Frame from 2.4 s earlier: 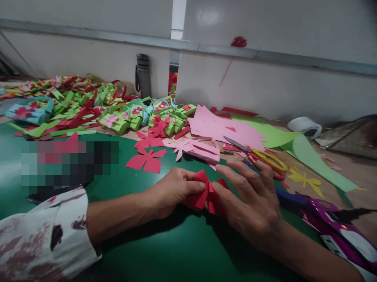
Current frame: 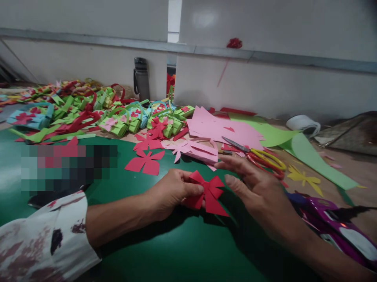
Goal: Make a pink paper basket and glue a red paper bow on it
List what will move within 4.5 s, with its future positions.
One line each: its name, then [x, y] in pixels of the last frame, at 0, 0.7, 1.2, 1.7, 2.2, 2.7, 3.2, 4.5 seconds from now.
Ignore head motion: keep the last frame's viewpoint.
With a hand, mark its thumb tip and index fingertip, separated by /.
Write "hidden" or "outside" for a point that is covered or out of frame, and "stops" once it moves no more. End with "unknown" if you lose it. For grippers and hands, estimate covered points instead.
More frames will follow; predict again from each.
left hand: [211, 191]/[209, 190] [213, 192]/[211, 193] [214, 193]/[211, 193] [216, 197]/[212, 195] [217, 195]/[212, 196] [215, 190]/[211, 191] [216, 195]/[210, 193] [212, 189]/[212, 185]
right hand: [224, 175]/[218, 161] [212, 186]/[208, 168] [212, 184]/[207, 168] [211, 190]/[206, 167] [211, 190]/[206, 167] [210, 184]/[207, 165] [212, 189]/[208, 165] [216, 177]/[215, 163]

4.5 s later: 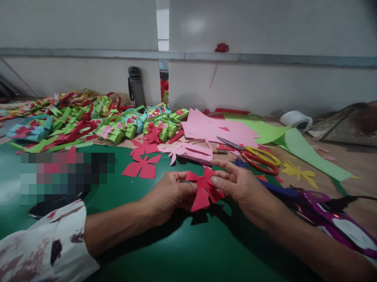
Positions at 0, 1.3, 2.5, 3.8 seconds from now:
red paper bow: [203, 188] [207, 194] [206, 199] [192, 162]
scissors with yellow and red handles: [246, 151] [246, 151] [246, 151] [248, 137]
left hand: [206, 188]/[206, 184] [207, 193]/[201, 176] [206, 193]/[199, 196] [189, 165]/[183, 166]
right hand: [209, 176]/[209, 162] [208, 176]/[205, 165] [210, 198]/[199, 169] [251, 141]/[251, 132]

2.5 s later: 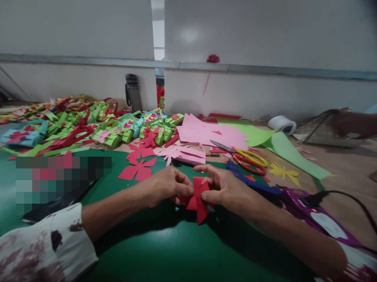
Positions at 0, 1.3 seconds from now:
red paper bow: [198, 197] [185, 164]
scissors with yellow and red handles: [237, 154] [238, 140]
left hand: [198, 192]/[192, 195] [183, 166]/[177, 168]
right hand: [202, 196]/[192, 171] [240, 143]/[240, 135]

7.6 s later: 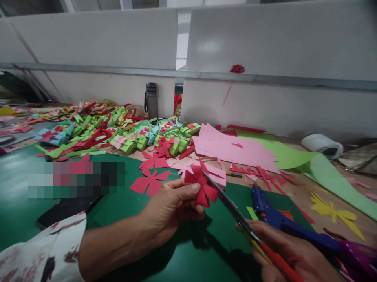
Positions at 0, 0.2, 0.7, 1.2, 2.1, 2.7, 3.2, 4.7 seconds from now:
red paper bow: [201, 185] [202, 182] [202, 184] [224, 193] [232, 226] [226, 209] [222, 203] [225, 209]
scissors with yellow and red handles: hidden hidden [274, 198] [253, 158] [253, 165] stops
left hand: [201, 185]/[200, 190] [202, 186]/[199, 189] [202, 188]/[203, 188] [224, 198]/[219, 198] [225, 222]/[235, 229] [210, 170]/[201, 194] [210, 176]/[199, 191] [231, 209]/[223, 204]

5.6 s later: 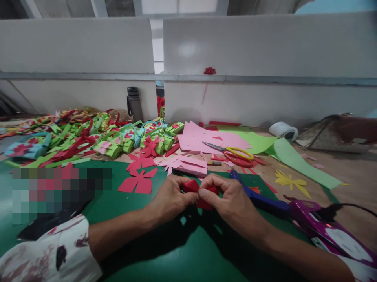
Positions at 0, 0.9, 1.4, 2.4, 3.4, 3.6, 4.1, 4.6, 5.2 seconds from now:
left hand: [200, 197]/[196, 200] [199, 201]/[200, 202] [202, 195]/[199, 200] [197, 193]/[201, 199] [207, 196]/[201, 200] [206, 191]/[201, 191] [203, 194]/[197, 194] [201, 192]/[196, 194] [198, 192]/[195, 196]
right hand: [200, 190]/[204, 197] [203, 189]/[204, 198] [202, 190]/[199, 195] [203, 189]/[202, 197] [202, 189]/[203, 198] [200, 187]/[199, 180] [203, 189]/[200, 174] stops

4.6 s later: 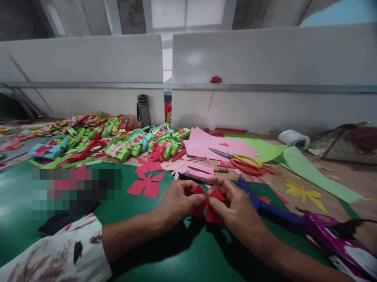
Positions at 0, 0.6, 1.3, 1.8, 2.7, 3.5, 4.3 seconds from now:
pink paper basket: [198, 171] [198, 171] [198, 171] [198, 171] [200, 170] [201, 174] [209, 182]
pink paper butterfly cutout: [176, 168] [176, 168] [176, 168] [171, 162] [161, 165] stops
left hand: [208, 198]/[203, 200] [205, 198]/[202, 202] [203, 196]/[199, 203] [182, 178]/[176, 173] [191, 173]/[203, 161] [194, 187]/[198, 164] [205, 195]/[209, 178]
right hand: [210, 197]/[206, 181] [208, 196]/[207, 183] [206, 194]/[206, 181] [207, 192]/[209, 177] [205, 195]/[205, 178] [223, 177]/[224, 176] [221, 177]/[222, 160]

